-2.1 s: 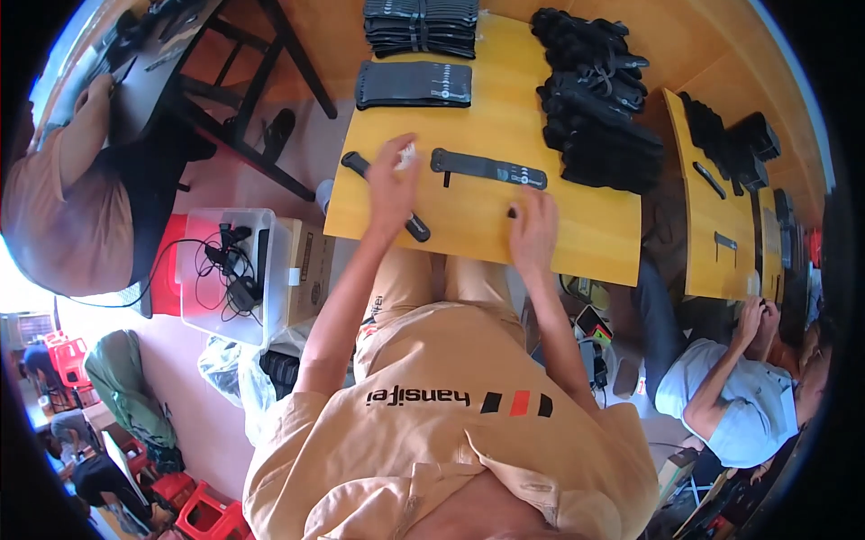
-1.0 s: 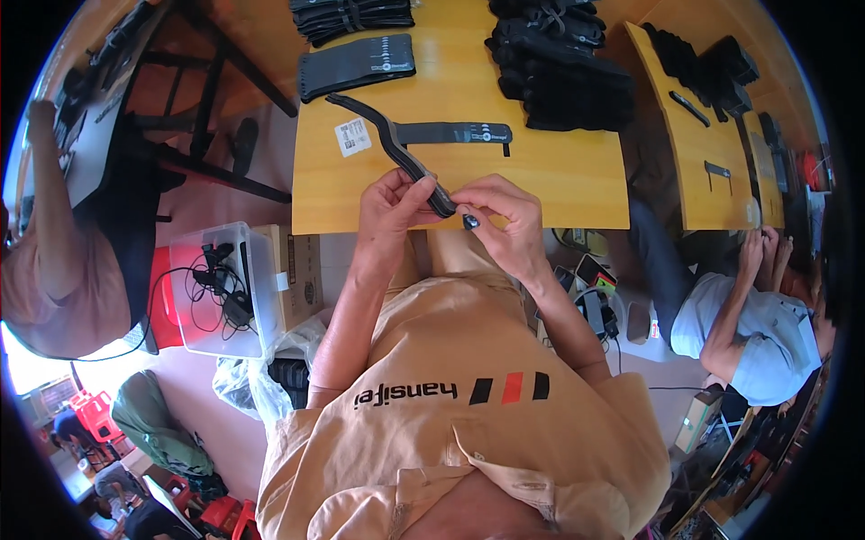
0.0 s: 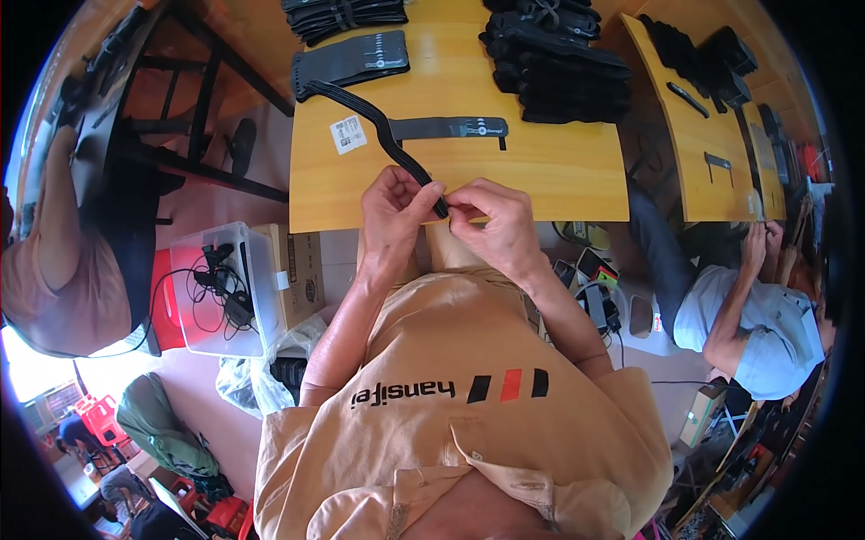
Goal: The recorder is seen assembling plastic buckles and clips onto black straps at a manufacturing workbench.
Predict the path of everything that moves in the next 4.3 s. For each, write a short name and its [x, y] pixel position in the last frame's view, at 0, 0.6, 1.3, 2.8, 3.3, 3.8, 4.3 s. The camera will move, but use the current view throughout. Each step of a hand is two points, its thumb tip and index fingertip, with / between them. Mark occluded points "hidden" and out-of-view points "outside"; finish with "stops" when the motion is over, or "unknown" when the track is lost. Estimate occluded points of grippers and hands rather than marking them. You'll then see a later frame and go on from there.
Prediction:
bunch of black straps: [388, 142] [387, 141] [386, 143] [386, 145] [382, 147] [384, 150] [423, 161]
left hand: [440, 183]/[425, 183] [437, 179]/[425, 180] [441, 181]/[424, 179] [438, 195]/[432, 173] [441, 199]/[437, 174] [441, 214]/[442, 194] [440, 237]/[451, 222]
right hand: [454, 209]/[452, 199] [461, 208]/[452, 199] [455, 207]/[454, 199] [458, 206]/[455, 201] [459, 203]/[455, 196] [453, 210]/[453, 205] [453, 241]/[464, 241]

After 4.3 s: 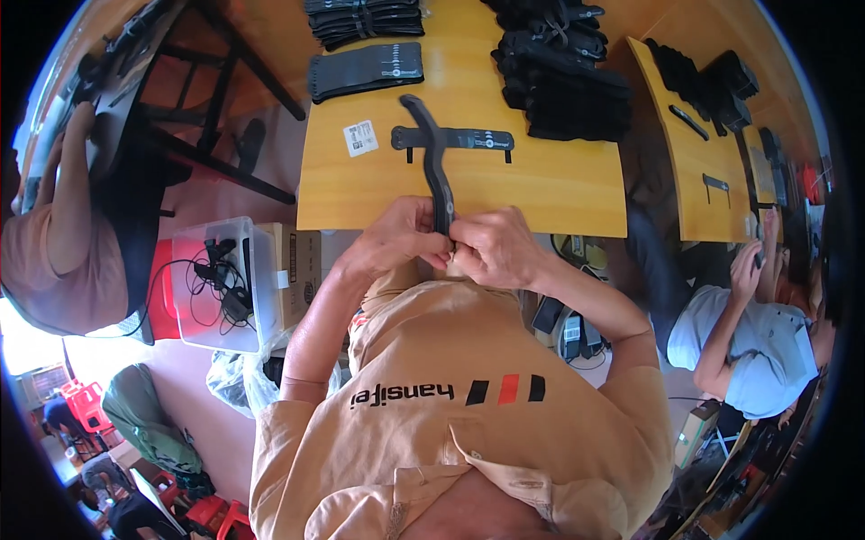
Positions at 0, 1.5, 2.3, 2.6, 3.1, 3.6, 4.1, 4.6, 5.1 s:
bunch of black straps: [434, 165] [477, 210] [472, 225] [458, 248] [338, 172] [341, 173] [336, 164] stops
black strap with white logo: hidden hidden [516, 184] [619, 118] [625, 147] [592, 175] [490, 216] [452, 201] [456, 160]
left hand: [445, 239]/[456, 226] [448, 243]/[455, 255] [436, 278]/[448, 280] [386, 321]/[397, 322] [350, 200]/[360, 197] [364, 208]/[342, 195] [496, 221]/[492, 181] [403, 206]/[406, 212] [399, 155]/[402, 160]
right hand: [457, 243]/[468, 244] [449, 254]/[466, 249] [540, 169]/[545, 191] [682, 88]/[669, 83] [665, 139]/[655, 138] [639, 179]/[631, 167] [522, 215]/[508, 198] [521, 193]/[518, 188] [518, 166]/[514, 162]

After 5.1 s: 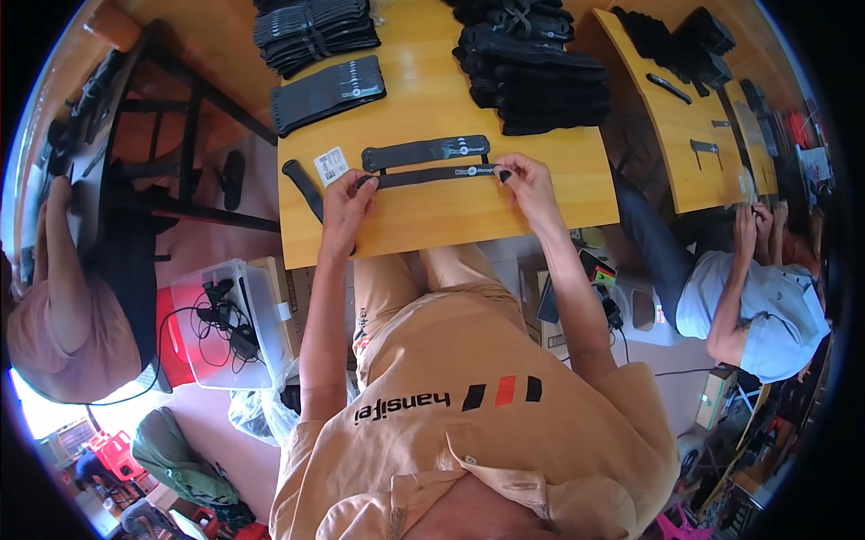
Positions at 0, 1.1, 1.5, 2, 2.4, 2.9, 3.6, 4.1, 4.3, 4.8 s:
left hand: [374, 179]/[378, 183] [376, 169]/[367, 172] [376, 168]/[367, 171] [375, 167]/[367, 172] [375, 166]/[366, 171] [376, 166]/[366, 170] [373, 163]/[359, 163] [430, 185]/[405, 145] [433, 191]/[405, 147] [311, 187]/[303, 174]
right hand: [497, 169]/[493, 166] [494, 158]/[489, 154] [494, 157]/[488, 153] [494, 157]/[492, 151] [492, 157]/[495, 152] [493, 157]/[495, 152] [496, 150]/[497, 146] [459, 176]/[467, 138] [452, 185]/[462, 142] [436, 203]/[439, 167]

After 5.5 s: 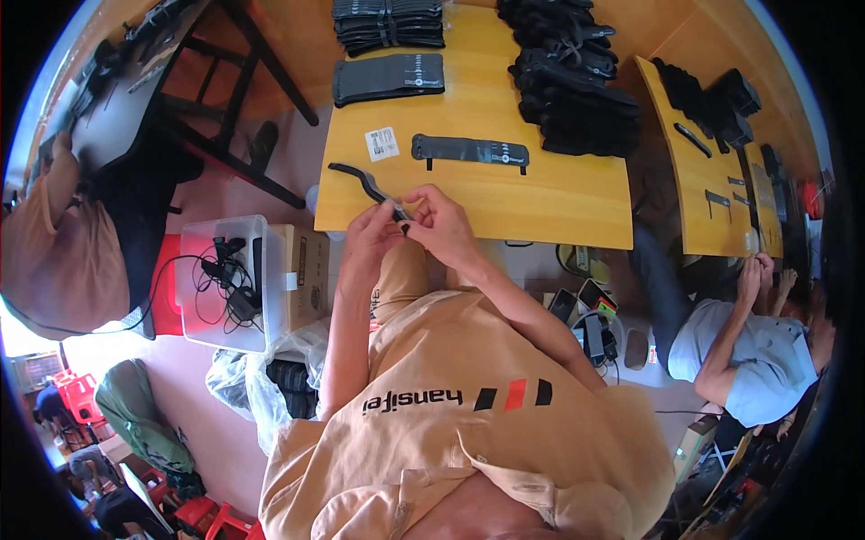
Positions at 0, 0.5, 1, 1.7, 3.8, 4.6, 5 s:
bunch of black straps: [372, 189] [401, 161] [409, 153] [413, 160] [428, 163] [423, 157] [425, 155]
left hand: [386, 203]/[399, 203] [439, 184]/[444, 184] [456, 186]/[449, 185] [454, 182]/[452, 187] [458, 197]/[472, 194] [473, 203]/[465, 201] [472, 201]/[467, 199]
right hand: [407, 226]/[407, 207] [478, 219]/[473, 207] [476, 221]/[472, 211] [484, 215]/[479, 209] [487, 222]/[484, 208] stops

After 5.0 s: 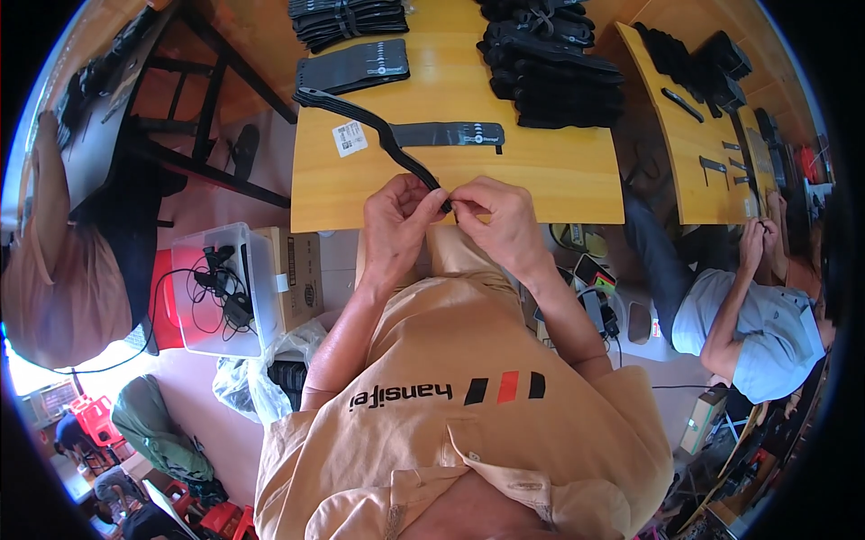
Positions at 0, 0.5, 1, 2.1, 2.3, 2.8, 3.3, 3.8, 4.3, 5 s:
bunch of black straps: [391, 146] [398, 140] [400, 138] [398, 140] [399, 138] [409, 139] [409, 136] [387, 147] [417, 146] [464, 148]
left hand: [439, 189]/[436, 187] [444, 191]/[439, 185] [442, 202]/[438, 183] [435, 193]/[438, 177] [439, 194]/[442, 178] [444, 202]/[448, 184] [445, 204]/[447, 184] [433, 209]/[444, 203] [474, 213]/[435, 222] [464, 200]/[442, 210]
right hand: [460, 206]/[455, 197] [461, 201]/[458, 195] [452, 207]/[454, 199] [479, 193]/[470, 182] [463, 203]/[456, 193] [460, 207]/[453, 198] [458, 208]/[462, 201] [467, 195]/[468, 188] [472, 207]/[467, 202] [466, 203]/[459, 198]

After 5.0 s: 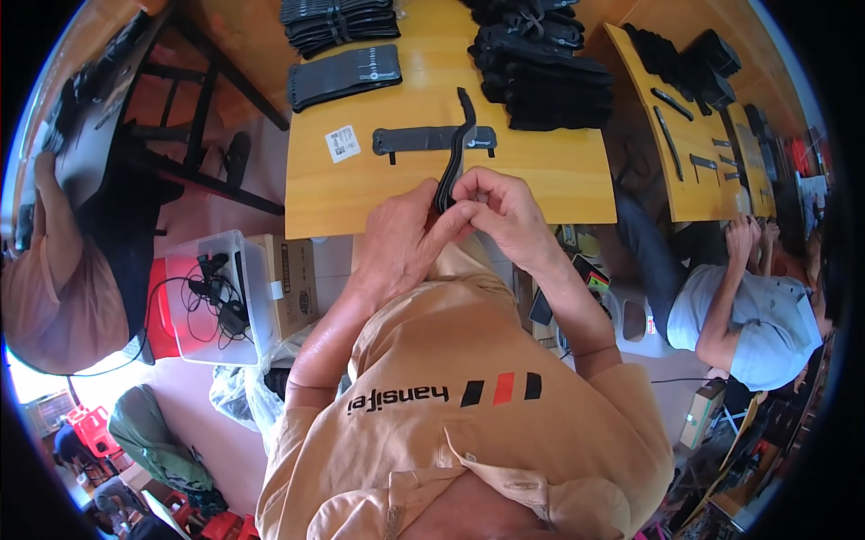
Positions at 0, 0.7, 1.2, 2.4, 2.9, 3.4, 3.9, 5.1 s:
bunch of black straps: [457, 151] [459, 158] [450, 169] [474, 182] [460, 206] [304, 180] [319, 168] [319, 168]
black strap with white logo: hidden hidden hidden [519, 142] [564, 83] [621, 66] [565, 154] [440, 169]
left hand: [459, 204]/[436, 213] [447, 176]/[445, 216] [459, 192]/[453, 219] [442, 201]/[429, 242] [396, 271]/[385, 303] [292, 235]/[312, 260] [329, 215]/[344, 243] [385, 172]/[386, 174]
right hand: [461, 206]/[453, 202] [451, 207]/[469, 197] [461, 214]/[471, 227] [541, 108]/[530, 123] [601, 32]/[591, 51] [669, 36]/[652, 43] [619, 152]/[602, 127] [504, 164]/[501, 165]

